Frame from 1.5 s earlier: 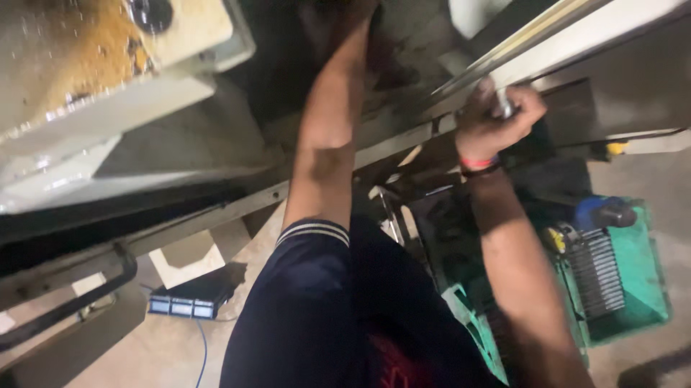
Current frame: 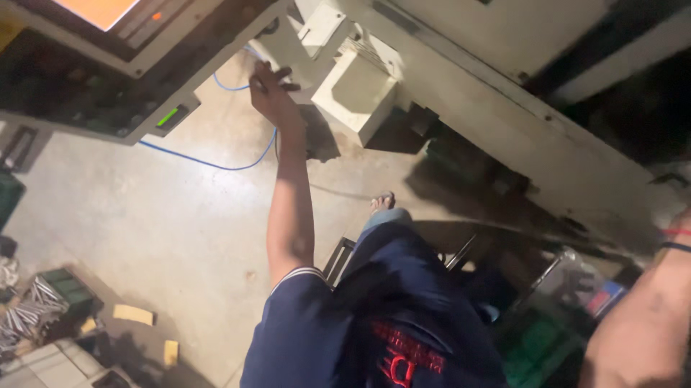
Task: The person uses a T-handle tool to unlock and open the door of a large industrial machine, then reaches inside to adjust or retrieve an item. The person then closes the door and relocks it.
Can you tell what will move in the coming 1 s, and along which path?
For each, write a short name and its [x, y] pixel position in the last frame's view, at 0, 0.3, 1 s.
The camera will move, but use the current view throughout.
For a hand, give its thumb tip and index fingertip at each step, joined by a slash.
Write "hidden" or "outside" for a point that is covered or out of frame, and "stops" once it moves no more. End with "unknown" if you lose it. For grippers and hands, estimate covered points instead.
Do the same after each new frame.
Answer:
left hand: [263, 66]/[275, 62] [233, 40]/[244, 37] [436, 116]/[436, 111]

